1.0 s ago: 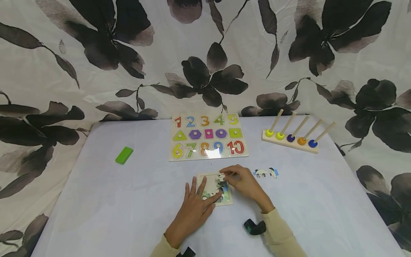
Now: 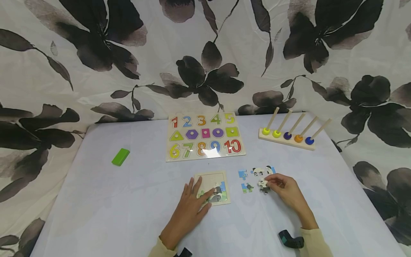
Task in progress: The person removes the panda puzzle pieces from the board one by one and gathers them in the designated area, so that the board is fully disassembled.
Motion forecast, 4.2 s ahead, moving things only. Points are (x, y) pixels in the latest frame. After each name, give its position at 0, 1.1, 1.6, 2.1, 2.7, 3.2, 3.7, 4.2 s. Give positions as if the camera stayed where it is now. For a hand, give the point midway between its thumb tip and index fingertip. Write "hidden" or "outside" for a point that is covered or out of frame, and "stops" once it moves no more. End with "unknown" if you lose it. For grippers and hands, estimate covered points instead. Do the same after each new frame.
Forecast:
blue-edged panda arm puzzle piece: (221, 187) (221, 187) (221, 187) (221, 187) (220, 188) (220, 188) (221, 186) (247, 180)
right hand: (259, 181) (257, 179) (225, 178) (218, 184) (217, 183) (217, 183) (217, 181) (243, 173)

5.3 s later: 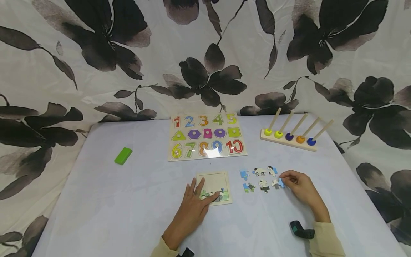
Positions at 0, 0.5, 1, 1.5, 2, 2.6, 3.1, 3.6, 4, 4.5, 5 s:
light green corner puzzle piece with panda paw: (205, 194) (205, 194) (205, 194) (205, 194) (205, 194) (205, 194) (205, 196) (204, 195) (214, 186) (243, 186) (253, 200)
right hand: (274, 177) (274, 177) (268, 172) (223, 179) (202, 189) (203, 189) (201, 190) (199, 190) (209, 180) (237, 182) (246, 194)

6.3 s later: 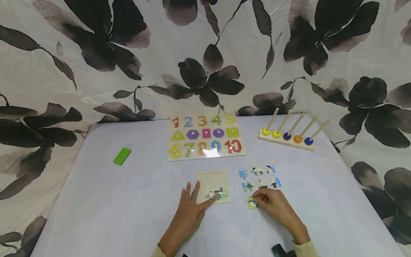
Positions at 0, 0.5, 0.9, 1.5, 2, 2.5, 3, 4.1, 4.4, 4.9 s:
right hand: (246, 198) (244, 196) (228, 188) (214, 188) (213, 190) (213, 190) (214, 189) (210, 193) stops

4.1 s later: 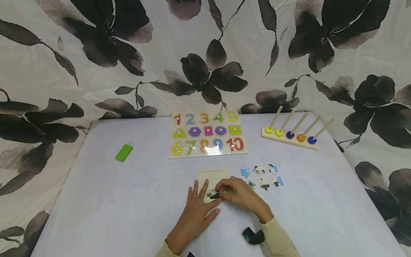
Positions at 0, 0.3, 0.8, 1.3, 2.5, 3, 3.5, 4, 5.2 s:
black-and-green panda leg puzzle piece: (215, 194) (214, 194) (214, 194) (214, 193) (230, 185) (242, 185) (249, 187) (254, 189) (266, 195)
right hand: (212, 191) (211, 191) (209, 189) (210, 188) (228, 180) (240, 181) (246, 182) (251, 184) (261, 189)

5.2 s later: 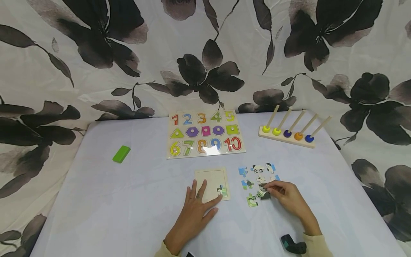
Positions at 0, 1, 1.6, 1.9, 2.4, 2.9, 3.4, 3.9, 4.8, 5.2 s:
right hand: (259, 188) (262, 190) (263, 190) (263, 190) (258, 188) (221, 186) (217, 186) stops

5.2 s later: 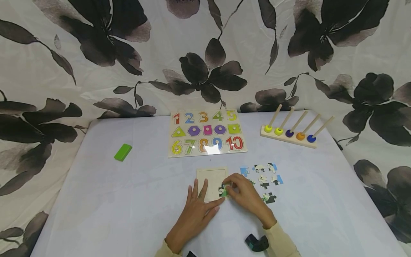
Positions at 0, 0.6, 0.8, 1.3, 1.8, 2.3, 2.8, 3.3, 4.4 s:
green grass corner puzzle piece: (223, 191) (223, 192) (223, 192) (226, 189) (244, 183) (257, 184) (268, 188) (277, 190) (285, 194)
right hand: (218, 185) (219, 187) (219, 188) (221, 185) (239, 179) (252, 179) (263, 181) (272, 184) (278, 188)

